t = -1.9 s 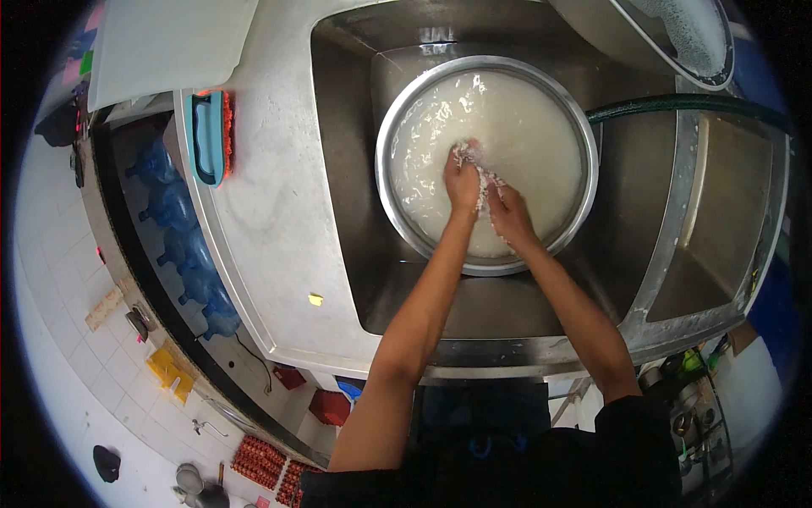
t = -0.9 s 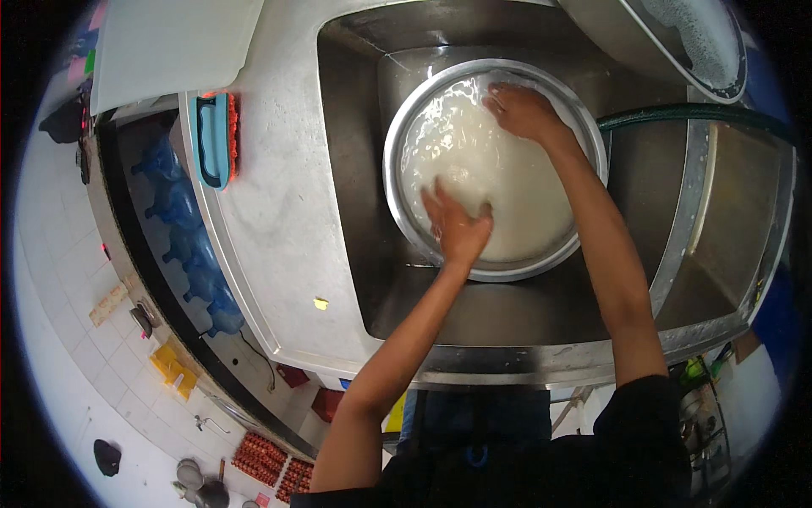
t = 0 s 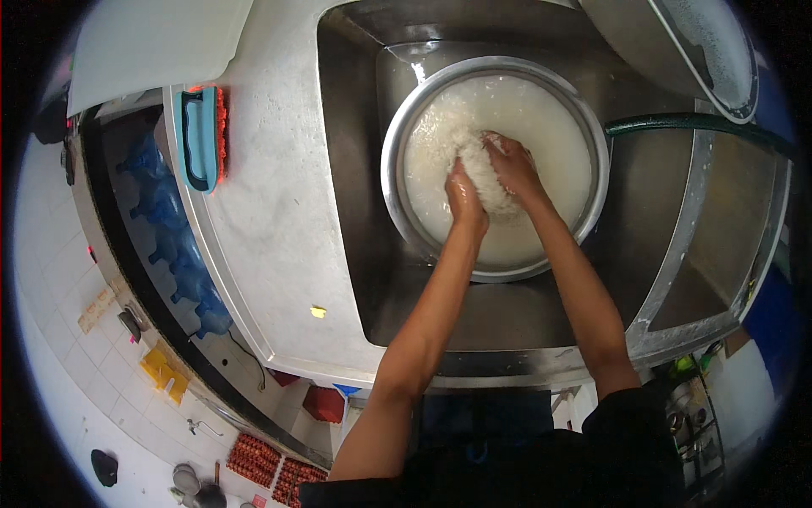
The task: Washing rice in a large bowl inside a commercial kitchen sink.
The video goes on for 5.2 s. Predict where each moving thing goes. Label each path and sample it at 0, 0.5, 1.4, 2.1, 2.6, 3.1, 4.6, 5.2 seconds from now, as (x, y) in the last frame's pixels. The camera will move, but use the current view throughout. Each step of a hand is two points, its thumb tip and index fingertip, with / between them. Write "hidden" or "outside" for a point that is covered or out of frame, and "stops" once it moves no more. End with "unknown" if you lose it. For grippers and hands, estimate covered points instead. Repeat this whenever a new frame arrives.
white rice: (486, 171) (507, 183) (495, 165) (507, 171) (495, 170) stops
left hand: (456, 155)/(476, 144) (493, 164)/(499, 151) (487, 144)/(482, 137) (494, 177)/(488, 143) (457, 142)/(422, 154) (501, 133)/(466, 140) (483, 161)/(480, 144) (481, 201)/(473, 169)
right hand: (486, 147)/(483, 151) (515, 163)/(508, 150) (506, 162)/(507, 151) (536, 168)/(532, 143) (544, 142)/(557, 151) (510, 143)/(511, 145) (497, 179)/(494, 164) (523, 137)/(515, 117)

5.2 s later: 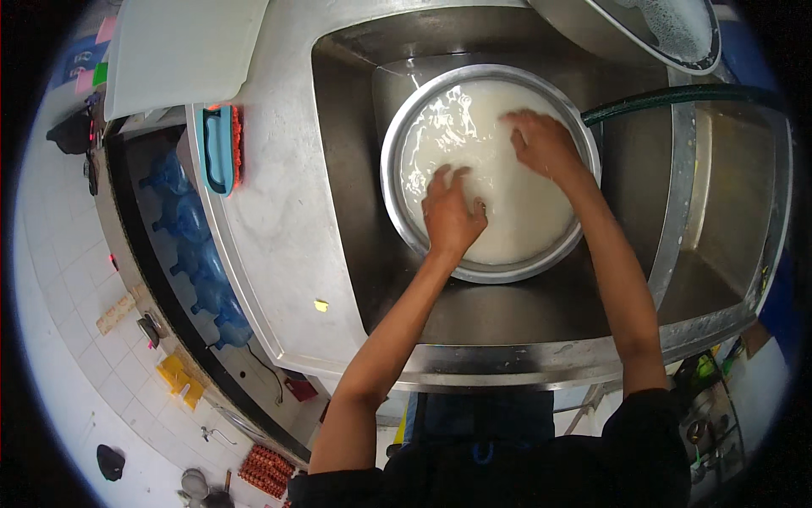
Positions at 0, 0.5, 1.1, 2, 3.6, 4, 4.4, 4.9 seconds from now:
white rice: (490, 174) (490, 176) (492, 183) (496, 171) (514, 188) (510, 189) (492, 187) (491, 182)
left hand: (480, 203)/(471, 173) (428, 161)/(440, 167) (475, 165)/(487, 161) (483, 163)/(489, 135) (490, 159)/(505, 163) (487, 166)/(497, 155) (480, 168)/(478, 161) (491, 231)/(475, 199)
right hand: (516, 140)/(508, 123) (463, 114)/(477, 111) (485, 157)/(484, 153) (500, 156)/(503, 141) (508, 177)/(502, 169) (501, 180)/(495, 164) (492, 186)/(490, 172) (510, 194)/(505, 177)

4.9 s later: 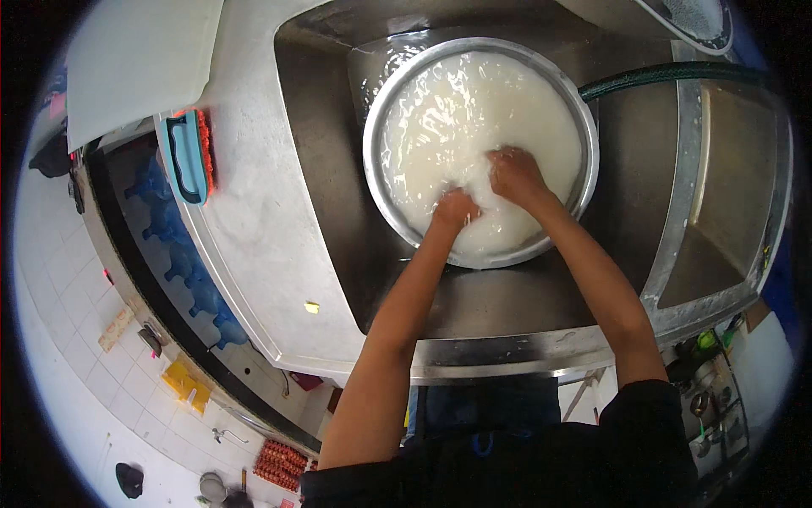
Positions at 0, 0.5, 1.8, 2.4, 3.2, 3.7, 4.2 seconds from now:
white rice: (480, 161) (479, 152) (472, 165) (490, 160) (470, 157) (461, 160) (479, 161)
left hand: (482, 212)/(464, 179) (483, 174)/(460, 145) (467, 145)/(485, 140) (477, 141)/(472, 132) (397, 139)/(422, 140) (429, 139)/(450, 127) (457, 134)/(467, 119)
right hand: (501, 173)/(494, 155) (488, 80)/(488, 66) (477, 149)/(476, 133) (495, 170)/(490, 153) (436, 88)/(445, 94) (445, 142)/(446, 119) (472, 146)/(471, 132)

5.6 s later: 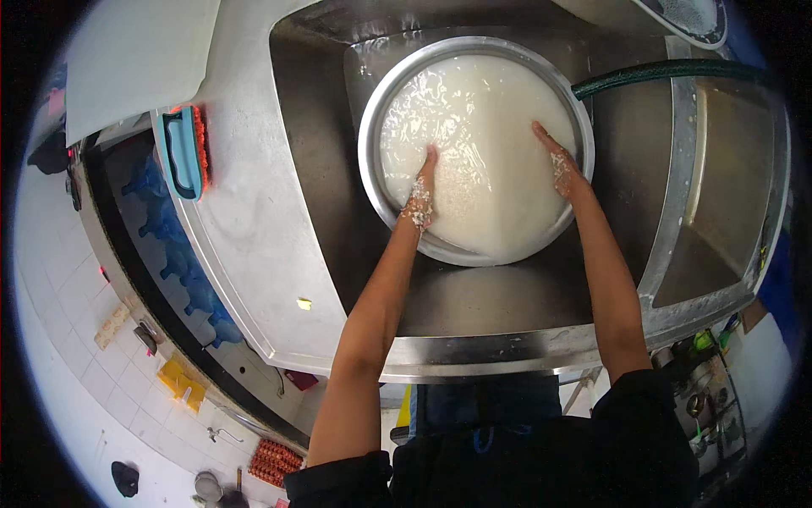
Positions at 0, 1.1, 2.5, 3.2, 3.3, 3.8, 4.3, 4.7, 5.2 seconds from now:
white rice: (480, 160) (479, 162) (473, 153) (446, 158) (473, 161) (478, 165) (466, 155) (476, 155) (480, 155)
left hand: (432, 146)/(441, 161) (472, 136)/(469, 122) (436, 168)/(405, 169) (405, 134)/(439, 124) (439, 138)/(465, 129) (470, 135)/(489, 132) (469, 126)/(463, 127) (465, 102)/(464, 74) (448, 137)/(404, 126)
right hand: (536, 126)/(538, 135) (462, 147)/(455, 133) (450, 76)/(464, 63) (430, 137)/(450, 119) (456, 133)/(464, 121) (475, 158)/(476, 133) (487, 177)/(476, 154) (489, 93)/(485, 74) (519, 119)/(544, 107)

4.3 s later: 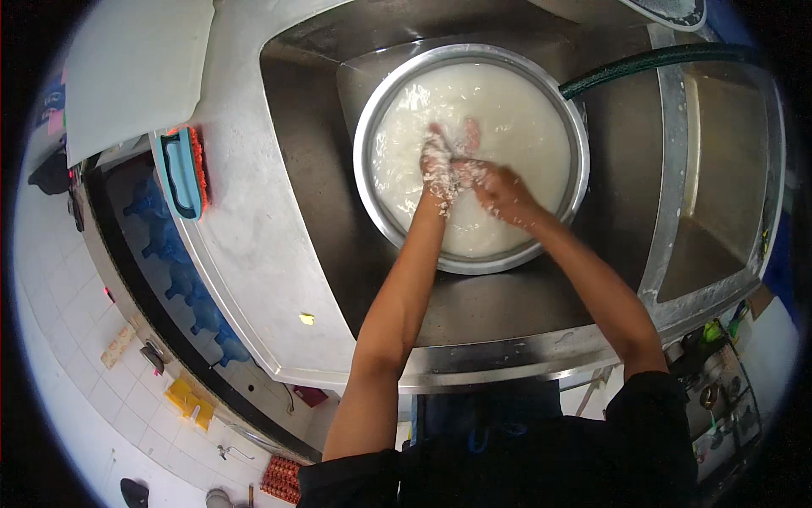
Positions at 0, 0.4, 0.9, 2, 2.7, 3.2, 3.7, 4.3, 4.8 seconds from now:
white rice: (457, 165) (466, 164) (471, 164) (459, 173) (471, 159) (475, 166) (480, 177) (472, 163) (462, 160)
left hand: (458, 135)/(452, 137) (452, 112)/(449, 84) (437, 148)/(394, 140) (479, 169)/(462, 148) (445, 142)/(448, 122) (448, 188)/(395, 184) (463, 155)/(460, 167) (460, 152)/(475, 145) (446, 143)/(456, 148)
right hand: (478, 185)/(466, 163) (475, 101)/(470, 82) (507, 125)/(532, 110) (458, 151)/(463, 132) (503, 155)/(492, 140) (524, 176)/(550, 160) (511, 173)/(516, 173) (478, 151)/(473, 150) (468, 174)/(466, 158)

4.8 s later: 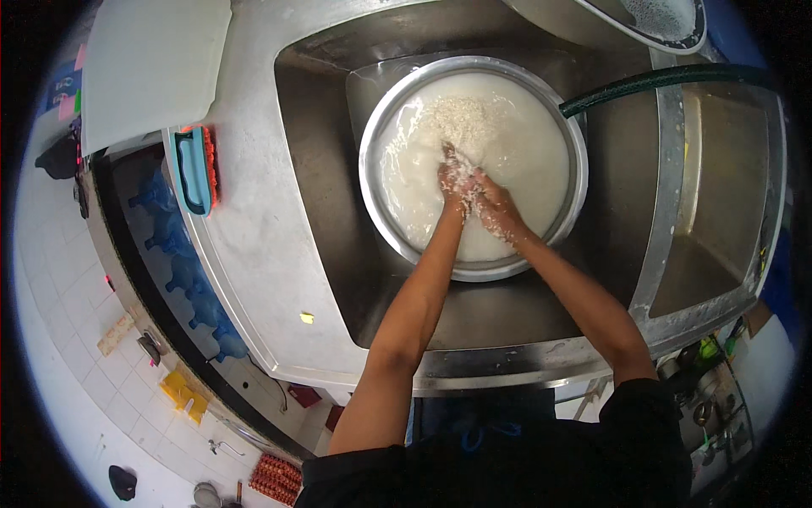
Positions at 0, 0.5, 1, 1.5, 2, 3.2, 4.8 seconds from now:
large round metal bowl: (473, 168) (473, 168) (473, 168) (473, 168) (473, 168) (473, 168) (476, 186)
white rice: (469, 170) (470, 167) (479, 165) (443, 180) (467, 173) (480, 175) (480, 175)
left hand: (455, 153)/(464, 158) (451, 190)/(414, 187) (431, 161)/(462, 160) (449, 168)/(460, 151) (463, 159)/(466, 157) (470, 162)/(466, 136) (387, 120)/(385, 123)
right hand: (474, 185)/(473, 168) (468, 104)/(469, 85) (457, 135)/(465, 119) (454, 164)/(460, 141) (477, 191)/(478, 178) (490, 150)/(485, 121) (567, 237)/(573, 232)

